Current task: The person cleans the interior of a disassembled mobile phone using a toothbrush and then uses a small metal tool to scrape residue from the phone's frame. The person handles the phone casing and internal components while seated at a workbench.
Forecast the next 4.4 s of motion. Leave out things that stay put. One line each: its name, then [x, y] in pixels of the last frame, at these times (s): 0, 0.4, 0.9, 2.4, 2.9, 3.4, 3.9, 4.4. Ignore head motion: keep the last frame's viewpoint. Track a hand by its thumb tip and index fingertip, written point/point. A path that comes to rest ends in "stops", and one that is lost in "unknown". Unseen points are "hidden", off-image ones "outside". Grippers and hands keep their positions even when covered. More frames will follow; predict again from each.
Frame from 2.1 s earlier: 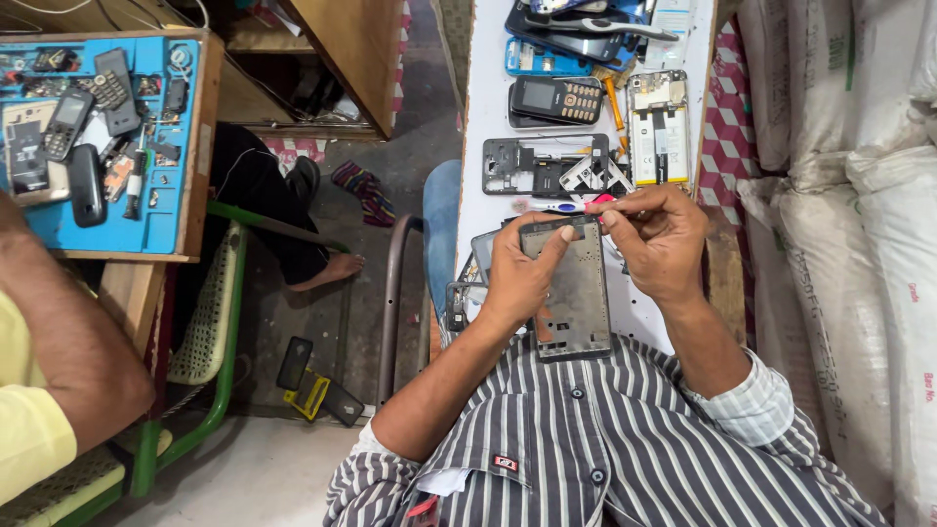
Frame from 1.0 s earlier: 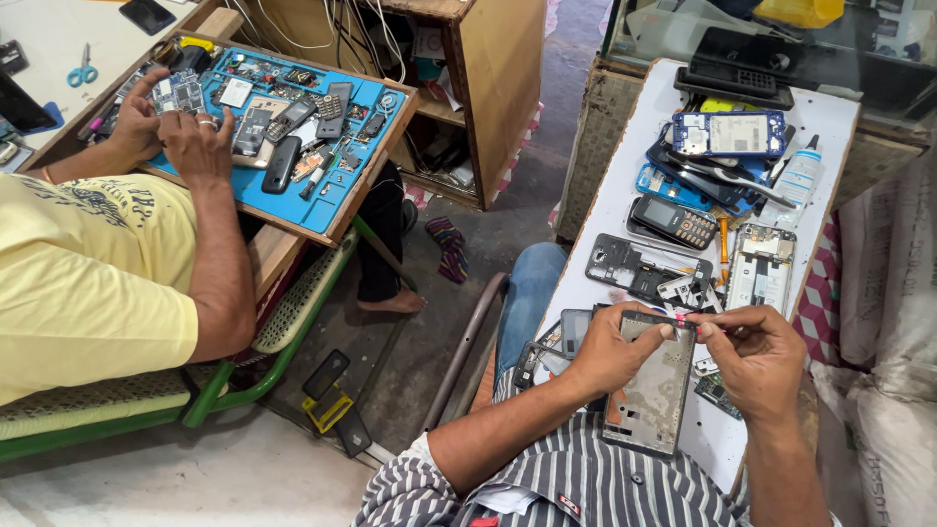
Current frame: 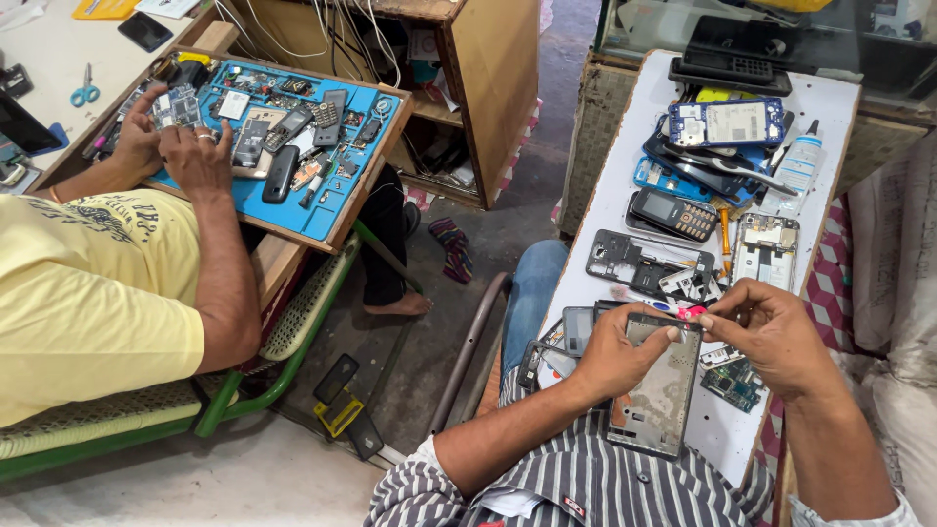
small thin metal scraping tool: [709, 321] [708, 321] [710, 314] [714, 325] [710, 318] [712, 327] [712, 316] [728, 315]
right hand: [708, 320]/[715, 315] [704, 323]/[708, 316] [714, 308]/[719, 302] [710, 321]/[723, 320] [706, 317]/[718, 319] [707, 322]/[717, 320] [725, 321]/[716, 312] [741, 327]/[734, 297]

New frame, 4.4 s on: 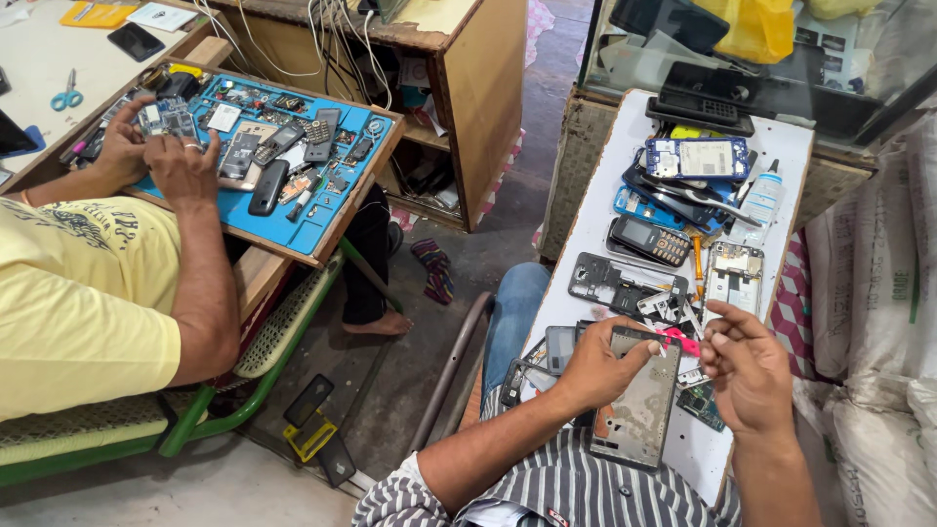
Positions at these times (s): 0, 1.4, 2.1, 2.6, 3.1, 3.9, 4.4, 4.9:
small thin metal scraping tool: [704, 325] [682, 338] [678, 342] [683, 342] [674, 345] [685, 360] [691, 364] [687, 370]
right hand: [717, 336]/[710, 308] [680, 337]/[685, 327] [685, 332]/[687, 329] [699, 328]/[699, 336] [672, 349]/[677, 335] [668, 346]/[676, 332] [672, 346]/[681, 335] [672, 345]/[681, 342]

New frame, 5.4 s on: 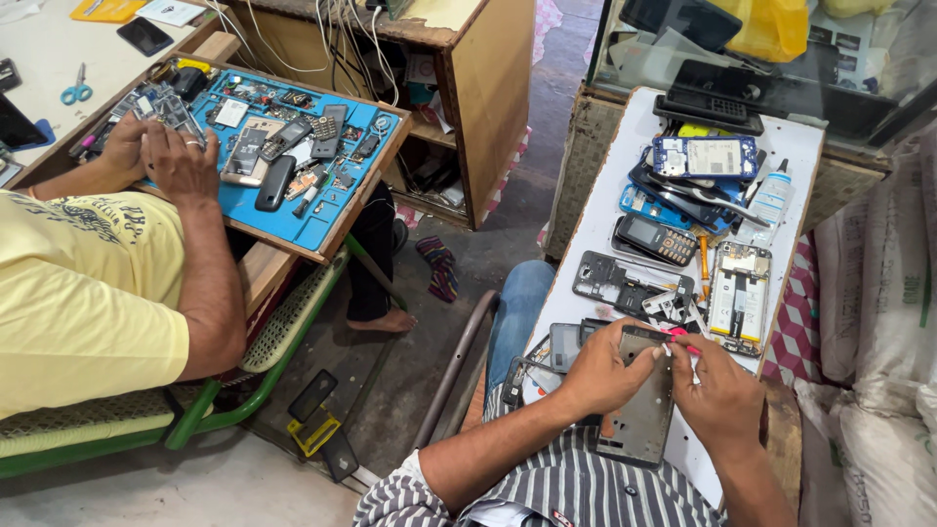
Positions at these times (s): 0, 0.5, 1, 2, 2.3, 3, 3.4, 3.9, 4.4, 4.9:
small thin metal scraping tool: [691, 367] [688, 366] [689, 369] [701, 365] [701, 365] [694, 370] [695, 376] [709, 378] [719, 381] [735, 382]
right hand: [673, 346]/[683, 339] [672, 349]/[677, 341] [679, 346]/[682, 337] [690, 351]/[697, 344] [692, 350]/[701, 344] [683, 353]/[688, 347] [685, 363]/[693, 359] [705, 384]/[706, 383] [717, 387]/[723, 381] [720, 379]/[729, 371]

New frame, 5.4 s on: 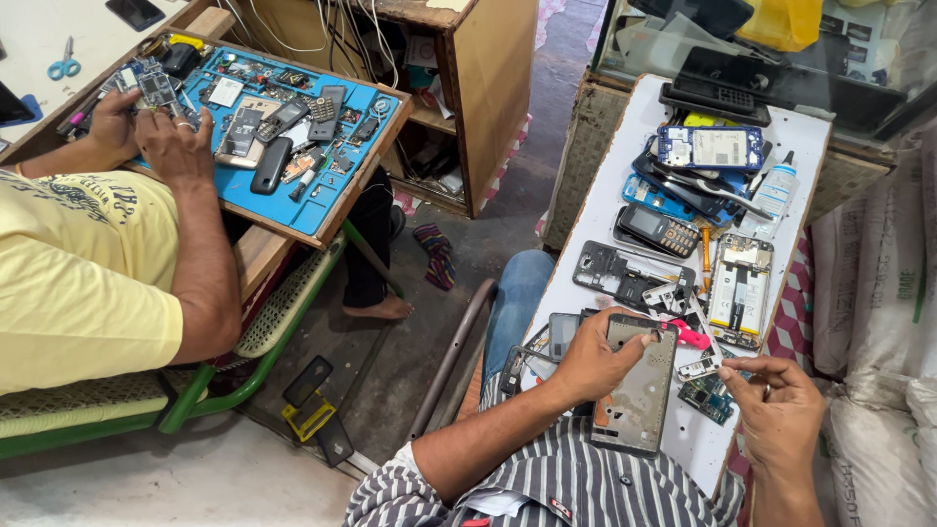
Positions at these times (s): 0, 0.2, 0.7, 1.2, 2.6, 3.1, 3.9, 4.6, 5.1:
gray smartphone frame: [635, 385] [635, 385] [634, 386] [633, 385] [631, 385] [632, 385] [633, 380] [631, 376] [629, 363]
small thin metal scraping tool: [747, 379] [748, 381] [779, 383] hidden hidden hidden [692, 390] hidden hidden
left hand: [649, 338]/[650, 330] [649, 338]/[651, 331] [649, 338]/[648, 331] [650, 338]/[648, 329] [647, 337]/[649, 330] [648, 338]/[648, 328] [640, 330]/[645, 325] [628, 334]/[657, 320] [633, 314]/[646, 299]
right hand: [727, 373]/[742, 366] [727, 373]/[745, 368] [762, 372]/[777, 376] [783, 377]/[794, 381] [803, 377]/[807, 377] [870, 406]/[912, 397] [703, 410]/[707, 361] [665, 443]/[665, 400] [697, 423]/[686, 399]

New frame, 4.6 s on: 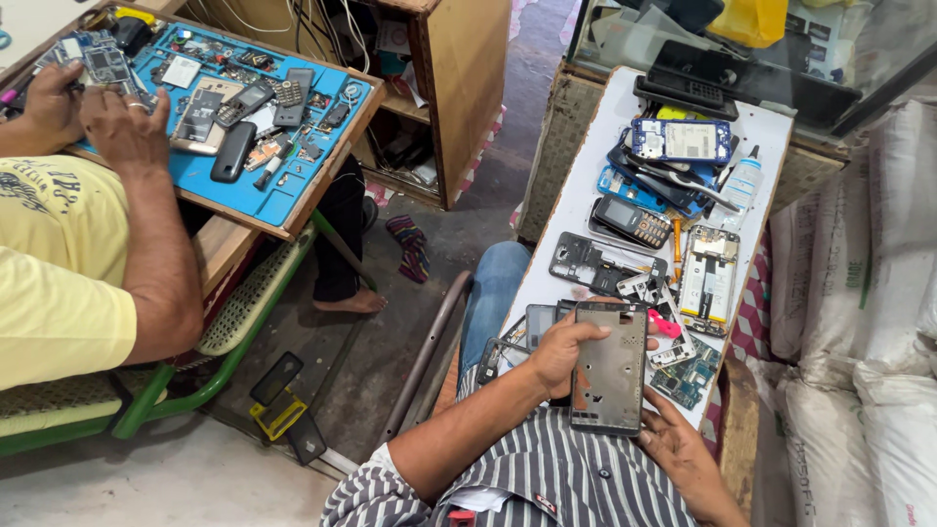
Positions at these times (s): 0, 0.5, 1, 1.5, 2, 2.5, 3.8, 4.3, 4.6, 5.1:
small thin metal scraping tool: hidden hidden hidden [670, 401] [665, 393] [664, 393] [686, 393] [690, 397] [706, 390] [690, 328]
left hand: [606, 327]/[634, 314] [611, 307]/[623, 293] [579, 285]/[625, 291] [575, 290]/[642, 312] [577, 290]/[647, 308] [576, 291]/[655, 330] [576, 292]/[654, 329] [578, 294]/[649, 313] [614, 316]/[640, 314] [628, 324]/[651, 320]
right hand: [640, 433]/[640, 391] [670, 413]/[660, 390] [665, 411]/[653, 385] [677, 404]/[666, 395] [677, 401]/[663, 387] [667, 398]/[652, 384] [676, 394]/[674, 381] [674, 396]/[678, 374] [691, 387]/[694, 379] [692, 326]/[697, 326]

